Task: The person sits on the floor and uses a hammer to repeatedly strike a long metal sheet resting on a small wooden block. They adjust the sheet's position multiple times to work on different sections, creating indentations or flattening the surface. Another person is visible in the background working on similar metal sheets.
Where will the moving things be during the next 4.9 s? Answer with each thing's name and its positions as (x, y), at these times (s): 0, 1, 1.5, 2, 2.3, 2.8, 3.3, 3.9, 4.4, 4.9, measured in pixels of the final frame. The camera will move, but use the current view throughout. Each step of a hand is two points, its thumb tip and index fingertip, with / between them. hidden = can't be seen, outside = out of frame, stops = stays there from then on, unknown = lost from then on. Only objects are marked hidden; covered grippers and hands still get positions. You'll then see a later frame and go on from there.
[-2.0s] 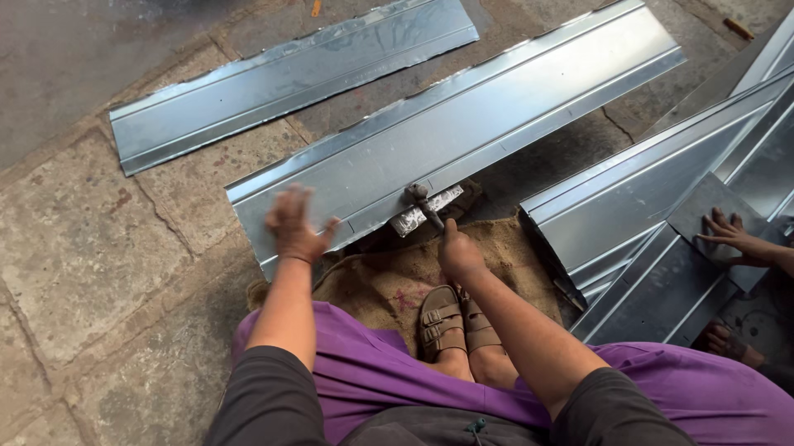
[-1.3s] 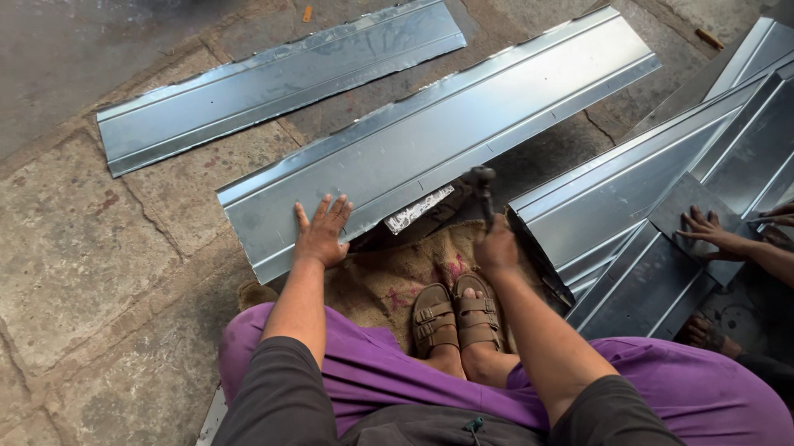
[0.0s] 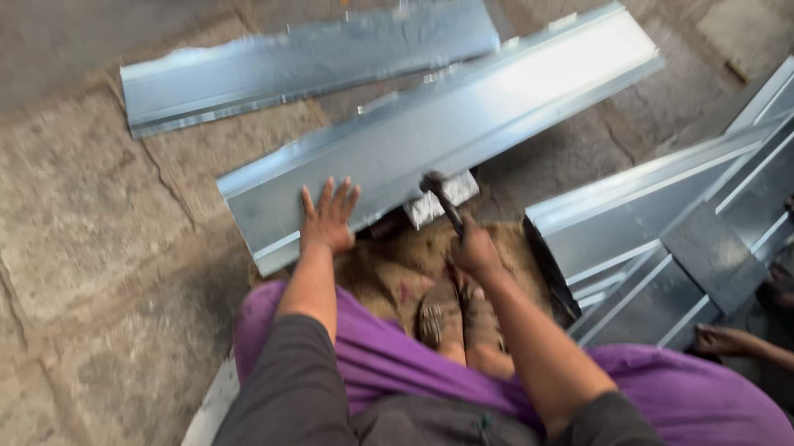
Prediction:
hammer: (449, 211) (741, 163) (687, 150) (492, 163) (606, 228) (608, 198) (529, 179) (478, 213) (448, 215) (469, 211)
long ribbed metal sheet: (443, 134) (450, 138) (448, 135) (442, 137) (443, 136) (446, 140) (447, 136) (451, 137) (465, 133) (466, 132)
right hand: (454, 224)/(457, 213) (640, 138)/(651, 135) (521, 168)/(531, 158) (493, 194)/(495, 198) (524, 183)/(533, 180) (528, 186)/(535, 184) (498, 190)/(501, 188) (464, 226)/(465, 212) (463, 235)/(472, 219) (478, 228)/(485, 216)

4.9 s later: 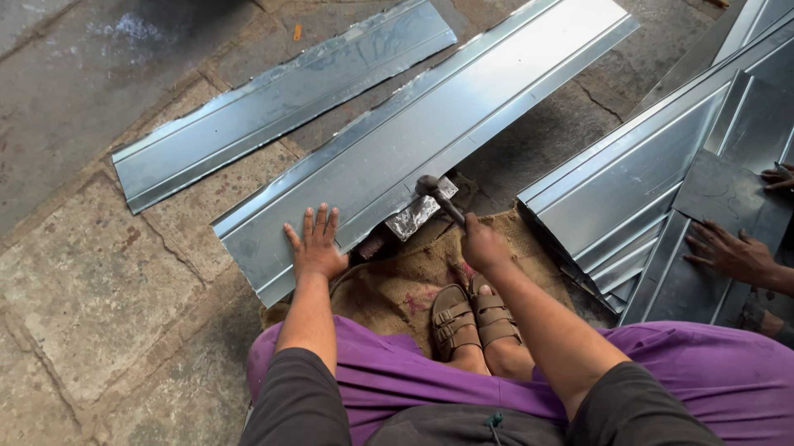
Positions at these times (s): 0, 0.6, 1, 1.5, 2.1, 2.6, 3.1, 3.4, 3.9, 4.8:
hammer: (450, 209) (428, 212) (409, 223) (455, 189) (426, 191) (705, 27) (451, 159) (630, 159) (617, 70) (456, 214)
long ribbed metal sheet: (429, 134) (411, 147) (385, 167) (374, 171) (353, 183) (363, 178) (348, 184) (351, 186) (353, 179) (347, 187)
left hand: (349, 250)/(334, 206) (289, 275)/(312, 225) (339, 257)/(342, 210) (338, 252)/(346, 214) (331, 249)/(346, 208) (333, 240)/(356, 208) (336, 238)/(347, 203) (338, 236)/(343, 205) (336, 235)/(339, 202) (331, 241)/(332, 206)
right hand: (463, 224)/(466, 210) (446, 236)/(449, 225) (423, 248)/(426, 235) (461, 221)/(470, 204) (437, 220)/(442, 206) (570, 92)/(575, 72) (456, 193)/(458, 192) (510, 153)/(510, 149) (526, 114)/(523, 118) (452, 228)/(453, 221)

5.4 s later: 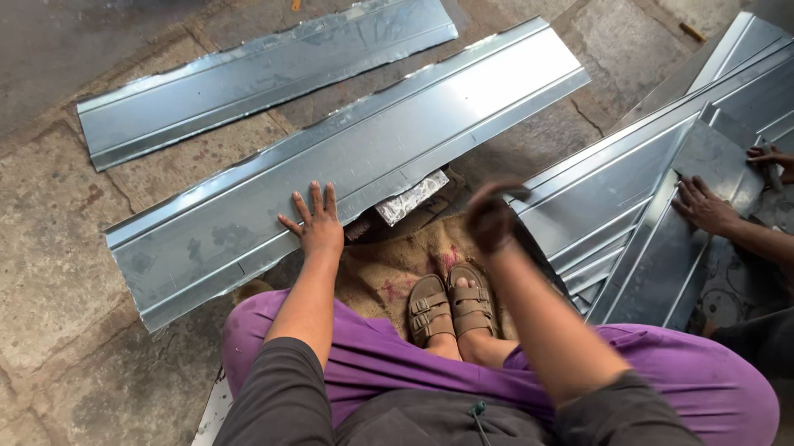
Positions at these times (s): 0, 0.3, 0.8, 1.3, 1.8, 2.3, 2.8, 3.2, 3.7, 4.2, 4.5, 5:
hammer: (502, 192) (511, 112) (454, 177) (445, 207) (432, 213) (453, 206) (502, 197) (465, 182) (431, 210) (422, 213) (425, 210) (441, 196)
left hand: (326, 222)/(328, 185) (329, 220)/(324, 188) (329, 220)/(322, 187) (331, 222)/(323, 188) (331, 228)/(323, 191) (331, 227)/(322, 191) (332, 226)/(323, 191) (333, 225)/(320, 193) (314, 232)/(307, 195) (309, 234)/(261, 263) (313, 221)/(326, 231) (272, 227)/(292, 218)
right hand: (467, 203)/(477, 190) (496, 159)/(499, 159) (463, 205)/(467, 193) (459, 217)/(463, 208) (444, 228)/(448, 217) (449, 218)/(452, 215) (478, 195)/(479, 194) (460, 212)/(465, 201) (444, 243)/(450, 225) (436, 243)/(441, 229) (435, 240)/(441, 229) (451, 233)/(456, 214)

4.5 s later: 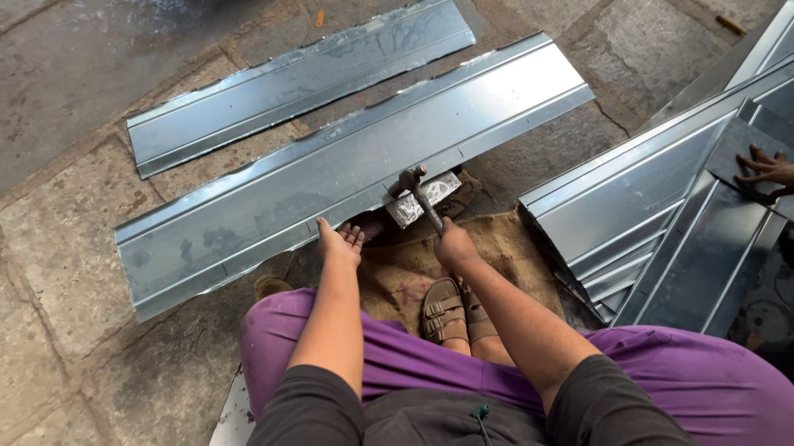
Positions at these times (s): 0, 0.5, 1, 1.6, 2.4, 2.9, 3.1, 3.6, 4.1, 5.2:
hammer: (428, 208) (442, 193) (455, 210) (487, 219) (521, 208) (495, 172) (476, 195) (475, 191) (460, 195) (554, 98)
long ribbed metal sheet: (357, 168) (351, 175) (325, 203) (252, 164) (297, 174) (301, 182) (303, 183) (324, 179) (290, 192) (287, 196)
left hand: (318, 219)/(333, 230) (280, 225)/(300, 217) (315, 223)/(312, 217) (294, 190)/(294, 192) (276, 221)/(275, 212) (288, 233)/(287, 225) (284, 229)/(283, 223) (308, 208)/(328, 215) (291, 211)/(315, 224) (297, 206)/(324, 222)
right hand: (437, 238)/(444, 227) (451, 230)/(457, 211) (453, 236)/(457, 231) (476, 236)/(477, 235) (508, 224)/(512, 226) (495, 206)/(504, 194) (480, 225)/(493, 206) (483, 230)/(496, 207) (468, 228)/(476, 213) (506, 156)/(509, 153)

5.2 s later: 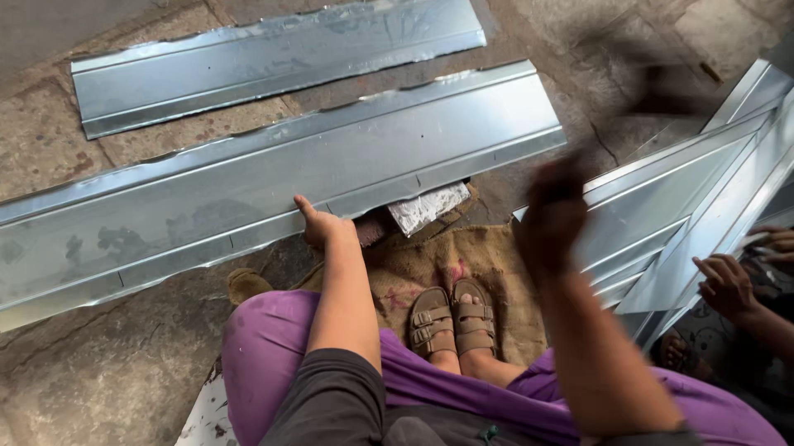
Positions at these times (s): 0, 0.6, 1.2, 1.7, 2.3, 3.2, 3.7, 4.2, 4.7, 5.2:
hammer: (608, 130) (516, 165) (478, 178) (458, 201) (450, 226) (727, 161) (515, 167) (467, 221) (481, 223) (435, 233)
long ribbed metal sheet: (283, 181) (285, 186) (280, 186) (285, 183) (280, 185) (277, 187) (265, 192) (268, 192) (272, 183) (273, 191)
left hand: (295, 194)/(318, 213) (297, 200)/(319, 218) (294, 199)/(318, 218) (299, 198)/(317, 221) (291, 197)/(310, 214) (287, 200)/(305, 221) (283, 199)/(300, 221) (284, 199)/(301, 217) (287, 198)/(308, 218) (289, 200)/(314, 217)
right hand: (545, 180)/(548, 177) (502, 205)/(504, 197) (474, 215)/(475, 214) (464, 239)/(465, 226) (465, 242)/(468, 235) (609, 182)/(601, 181) (511, 214)/(512, 212) (481, 243)/(485, 241) (479, 239)/(481, 235) (453, 255)/(456, 249)

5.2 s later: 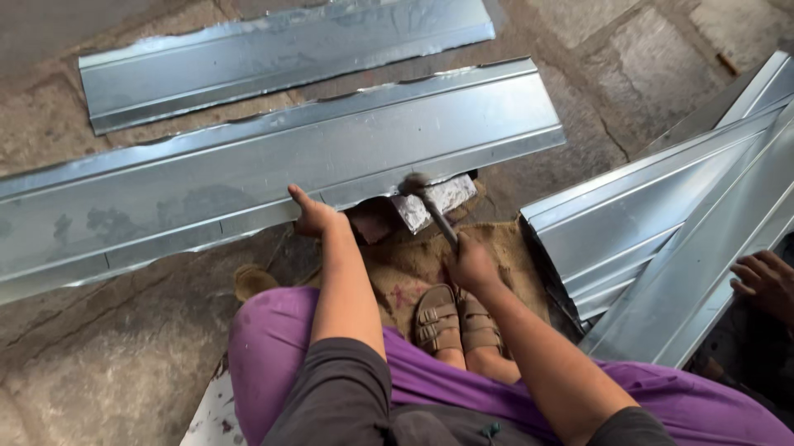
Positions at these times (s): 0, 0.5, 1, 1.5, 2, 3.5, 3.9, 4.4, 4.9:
hammer: (438, 217) (466, 202) (464, 190) (445, 190) (442, 193) outside (475, 198) (741, 230) (731, 141)
long ribbed metal sheet: (273, 170) (269, 167) (248, 163) (222, 170) (216, 173) (223, 187) (219, 193) (247, 173) (241, 176)
left hand: (289, 179)/(314, 198) (286, 177)/(301, 205) (267, 180)/(281, 204) (230, 188)/(254, 209) (226, 193)/(252, 209) (346, 187)/(335, 188) stops
right hand: (455, 239)/(459, 233) (472, 241)/(479, 227) (472, 230)/(476, 222) (460, 237)/(463, 224) (457, 232)/(458, 224) (679, 134)/(661, 132) (488, 212)/(494, 199) (575, 164)/(586, 156) (587, 148)/(588, 154)

